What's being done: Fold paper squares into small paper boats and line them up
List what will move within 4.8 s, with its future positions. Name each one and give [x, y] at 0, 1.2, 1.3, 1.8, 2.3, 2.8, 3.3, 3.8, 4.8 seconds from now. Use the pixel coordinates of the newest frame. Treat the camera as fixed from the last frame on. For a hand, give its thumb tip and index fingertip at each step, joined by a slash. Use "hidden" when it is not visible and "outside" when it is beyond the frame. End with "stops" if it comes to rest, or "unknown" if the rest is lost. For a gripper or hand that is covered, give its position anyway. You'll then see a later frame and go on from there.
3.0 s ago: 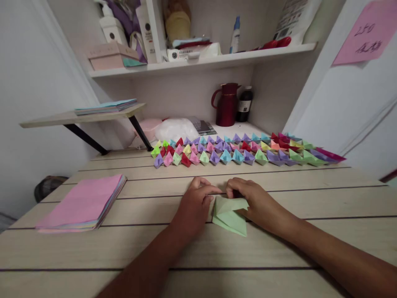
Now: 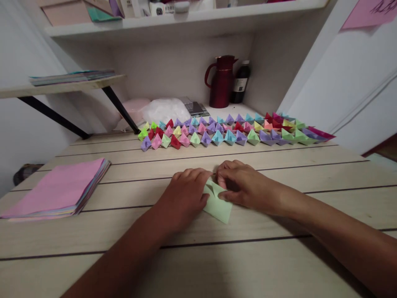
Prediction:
light green folded paper: [217, 202] [219, 205] [219, 205] [220, 198] [211, 165] [212, 162] [216, 165] [224, 161] [208, 186]
left hand: [207, 197]/[215, 180] [214, 204]/[208, 184] [214, 204]/[208, 186] [214, 195]/[211, 196] [207, 166]/[206, 172] [209, 161]/[209, 167] [211, 170]/[203, 175] [206, 179]/[198, 147] [190, 188]/[208, 189]
right hand: [223, 194]/[223, 190] [216, 190]/[211, 178] [217, 195]/[215, 185] [215, 187]/[212, 178] [215, 174]/[209, 155] [217, 175]/[204, 161] [216, 172]/[218, 168] [227, 162]/[223, 163] [223, 186]/[211, 189]

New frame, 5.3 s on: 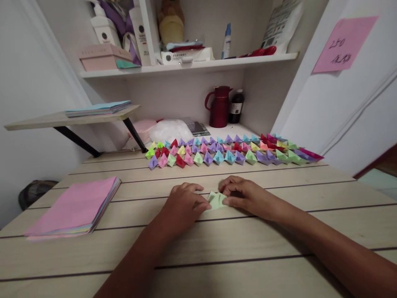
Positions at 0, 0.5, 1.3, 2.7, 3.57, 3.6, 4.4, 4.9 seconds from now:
light green folded paper: [216, 200] [215, 201] [218, 203] [220, 205] [220, 199] [220, 199] [217, 186] [224, 175]
left hand: [210, 208]/[211, 210] [206, 208]/[209, 202] [206, 207]/[219, 202] [210, 202]/[211, 190] [218, 195]/[217, 200] [217, 194]/[216, 199] [214, 187]/[214, 192] [222, 194]/[218, 187]
right hand: [224, 203]/[226, 203] [222, 199]/[226, 201] [228, 195]/[227, 197] [218, 200]/[219, 192] [226, 176]/[222, 184] [226, 176]/[221, 185] [222, 192]/[222, 187] [220, 186]/[220, 189]

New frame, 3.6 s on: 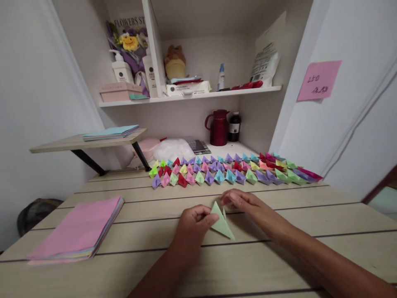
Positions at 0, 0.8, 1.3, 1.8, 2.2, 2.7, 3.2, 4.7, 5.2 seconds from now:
light green folded paper: [221, 223] [218, 209] [224, 197] [217, 206] [216, 209] [217, 209] [218, 210] [220, 215] [222, 225]
left hand: [219, 217]/[218, 222] [215, 209]/[215, 214] [223, 217]/[220, 209] [218, 211]/[217, 211] [210, 206]/[213, 211] [210, 206]/[218, 211] [211, 205]/[219, 209] [214, 218]/[216, 231] [213, 225]/[213, 239]
right hand: [226, 198]/[223, 208] [223, 215]/[223, 209] [221, 209]/[221, 211] [215, 219]/[220, 224] [222, 205]/[221, 215] [225, 205]/[218, 208] [222, 206]/[217, 206] [226, 219]/[224, 221] [226, 238]/[224, 228]

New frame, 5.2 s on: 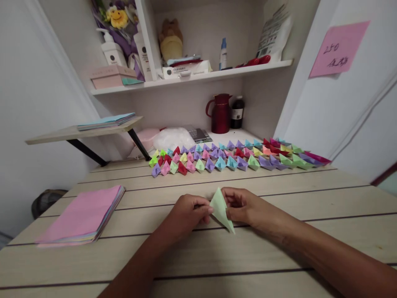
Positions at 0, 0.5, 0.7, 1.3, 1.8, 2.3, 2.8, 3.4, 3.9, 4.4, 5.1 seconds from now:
light green folded paper: [221, 209] [219, 208] [221, 212] [224, 216] [223, 222] [221, 220] [215, 226] [217, 225] [219, 225] [221, 224] [224, 222]
left hand: [212, 210]/[212, 223] [212, 207]/[212, 221] [214, 210]/[213, 224] [209, 211]/[210, 196] [216, 218]/[216, 214] [212, 220]/[216, 215] [209, 214]/[214, 216] [214, 223]/[212, 214] [215, 240]/[216, 218] [214, 227]/[214, 222] [212, 225]/[217, 216]
right hand: [225, 221]/[223, 211] [221, 202]/[220, 208] [218, 213]/[222, 210] [229, 210]/[226, 211] [233, 217]/[223, 214] [229, 212]/[223, 214] [228, 230]/[222, 229] [224, 226]/[217, 223] [230, 232]/[220, 223] [234, 223]/[227, 222] [237, 226]/[230, 223]

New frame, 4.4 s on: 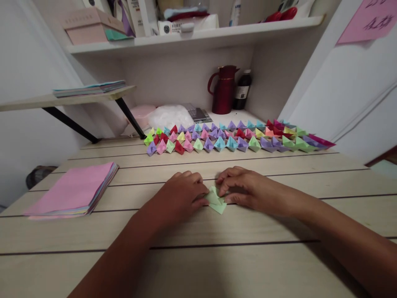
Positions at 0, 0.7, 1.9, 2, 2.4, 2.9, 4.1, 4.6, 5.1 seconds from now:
light green folded paper: [216, 200] [219, 199] [218, 198] [218, 198] [219, 195] [219, 192] [213, 190] [211, 180] [213, 166]
left hand: [209, 204]/[209, 198] [207, 202]/[213, 194] [212, 193]/[210, 193] [213, 191]/[210, 192] [214, 190]/[210, 191] [208, 189]/[207, 187] [213, 190]/[209, 184] [211, 184]/[213, 187] [213, 177]/[205, 164]
right hand: [229, 200]/[222, 199] [232, 203]/[225, 200] [223, 194]/[224, 196] [224, 194]/[223, 195] [222, 188]/[214, 178] [222, 184]/[214, 176] [217, 183]/[219, 184] [217, 180]/[211, 171] [222, 162]/[223, 167]

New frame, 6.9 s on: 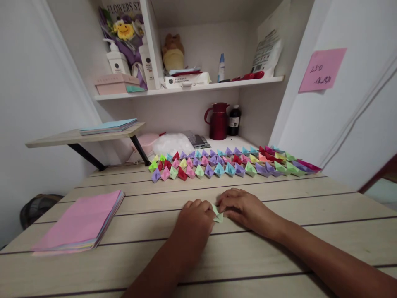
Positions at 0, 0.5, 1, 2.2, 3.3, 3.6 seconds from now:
left hand: [212, 224]/[215, 221] [213, 225]/[214, 217] [205, 218]/[200, 200] [206, 218]/[208, 209] [206, 219]/[208, 217] [206, 218]/[212, 215]

